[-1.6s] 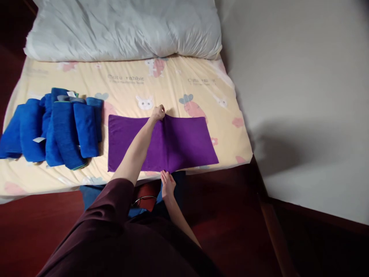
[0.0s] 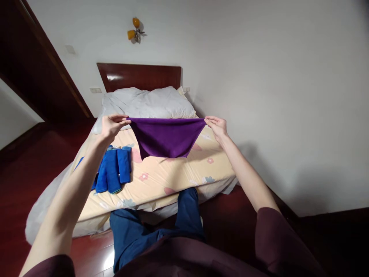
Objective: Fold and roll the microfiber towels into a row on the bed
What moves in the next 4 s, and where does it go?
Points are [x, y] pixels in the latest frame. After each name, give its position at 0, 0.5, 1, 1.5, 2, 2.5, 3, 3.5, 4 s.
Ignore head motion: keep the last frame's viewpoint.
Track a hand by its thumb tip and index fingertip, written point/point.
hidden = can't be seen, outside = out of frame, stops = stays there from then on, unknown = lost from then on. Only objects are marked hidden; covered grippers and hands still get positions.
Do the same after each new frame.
purple microfiber towel: [166, 137] [167, 173] [164, 152] [164, 163] [165, 167] [165, 176] [165, 177] [166, 177] [165, 174]
left hand: [133, 122]/[127, 118] [130, 166]/[126, 161] [139, 139]/[134, 134] [144, 179]/[141, 174] [146, 185]/[144, 183] [142, 193]/[139, 190] [153, 163]/[151, 158] [150, 162]/[147, 158] [151, 201]/[156, 192]
right hand: [203, 118]/[205, 118] [210, 151]/[210, 149] [192, 132]/[195, 131] [188, 167]/[190, 169] [186, 176]/[190, 177] [190, 184]/[193, 185] [172, 162]/[171, 158] [174, 160]/[176, 155] [184, 189]/[180, 183]

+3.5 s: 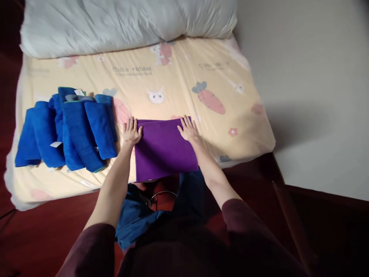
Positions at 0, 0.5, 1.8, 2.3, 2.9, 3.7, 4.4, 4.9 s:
left hand: [142, 127]/[136, 118] [146, 181]/[152, 170] [137, 170]/[139, 165] [135, 163]/[135, 161] [136, 163]/[135, 163] [136, 164]/[135, 164] [145, 172]/[148, 160] [142, 174]/[147, 164]
right hand: [179, 125]/[182, 116] [189, 172]/[185, 163] [197, 161]/[196, 159] [196, 156]/[200, 160] [194, 155]/[197, 155] [194, 154]/[196, 155] [189, 165]/[183, 157] [192, 165]/[184, 158]

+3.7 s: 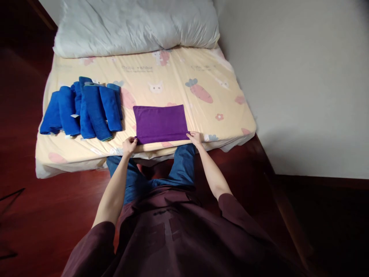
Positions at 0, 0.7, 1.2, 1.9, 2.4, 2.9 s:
left hand: [136, 139]/[136, 140] [144, 144]/[147, 135] [142, 146]/[146, 139] [136, 144]/[138, 142] [136, 143]/[136, 142] [135, 141]/[134, 141]
right hand: [185, 132]/[188, 134] [181, 141]/[177, 134] [184, 141]/[178, 137] [186, 138]/[188, 139] [186, 136]/[192, 139] [186, 133]/[188, 136]

